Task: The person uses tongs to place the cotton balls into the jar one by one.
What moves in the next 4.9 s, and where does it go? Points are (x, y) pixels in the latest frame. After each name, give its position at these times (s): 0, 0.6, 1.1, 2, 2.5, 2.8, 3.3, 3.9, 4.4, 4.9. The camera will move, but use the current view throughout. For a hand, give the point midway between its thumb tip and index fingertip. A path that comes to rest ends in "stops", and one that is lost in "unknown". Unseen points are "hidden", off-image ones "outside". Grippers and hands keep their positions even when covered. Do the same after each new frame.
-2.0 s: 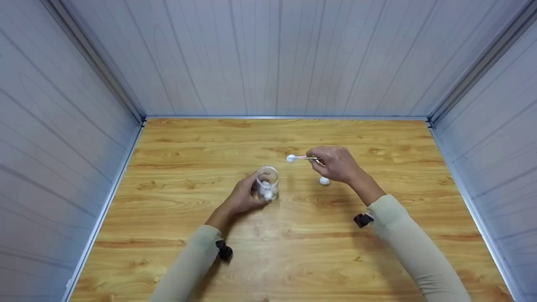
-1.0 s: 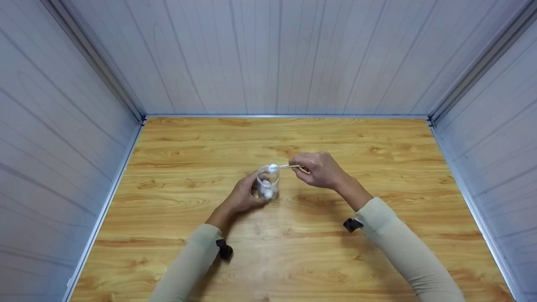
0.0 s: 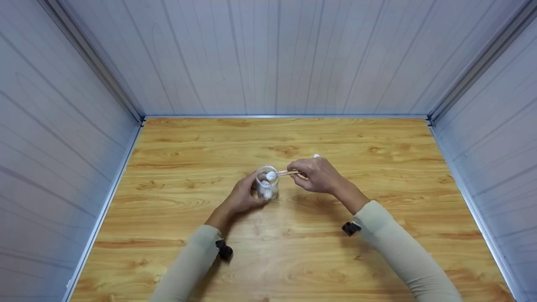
small wooden tongs: (288, 173) (294, 168) (307, 167) (328, 170) (338, 175) (341, 176) stops
right hand: (287, 172) (292, 167) (306, 166) (329, 169) (339, 175) stops

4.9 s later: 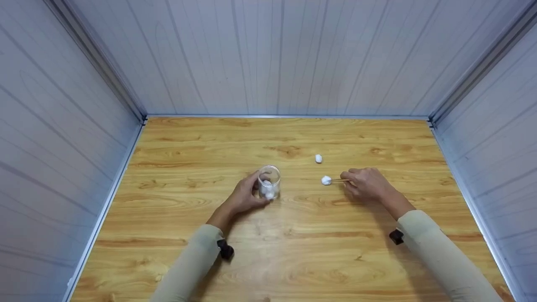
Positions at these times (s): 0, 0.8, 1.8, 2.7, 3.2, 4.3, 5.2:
small wooden tongs: (340, 180) (339, 173) (332, 165) (323, 161) (316, 158) (296, 164) (288, 174)
white cotton ball: (326, 180) (324, 174) (316, 165) (306, 160) (298, 158) (278, 163) (270, 173)
right hand: (341, 180) (340, 172) (334, 164) (324, 161) (317, 159) (298, 164) (288, 173)

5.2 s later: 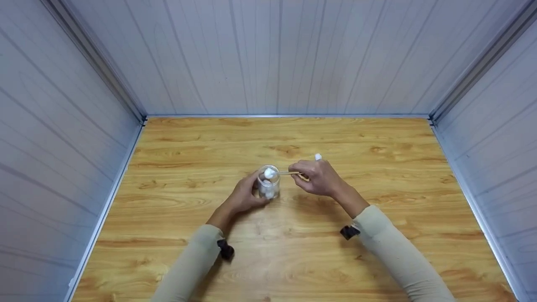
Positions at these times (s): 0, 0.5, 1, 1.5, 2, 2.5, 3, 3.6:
small wooden tongs: (288, 173) (287, 173) (287, 174) (288, 171) (297, 166) (308, 163) (322, 157) (330, 156)
right hand: (288, 172) (287, 172) (287, 172) (290, 169) (298, 166) (308, 163) (320, 158) (329, 156)

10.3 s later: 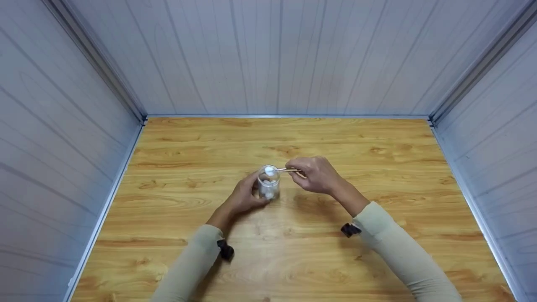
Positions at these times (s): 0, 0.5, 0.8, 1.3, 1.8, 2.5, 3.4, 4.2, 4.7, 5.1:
small wooden tongs: (287, 170) (283, 173) (283, 173) (283, 173) (287, 171) (297, 168) (312, 168) stops
right hand: (286, 170) (283, 173) (284, 173) (284, 174) (288, 171) (301, 167) (315, 168) stops

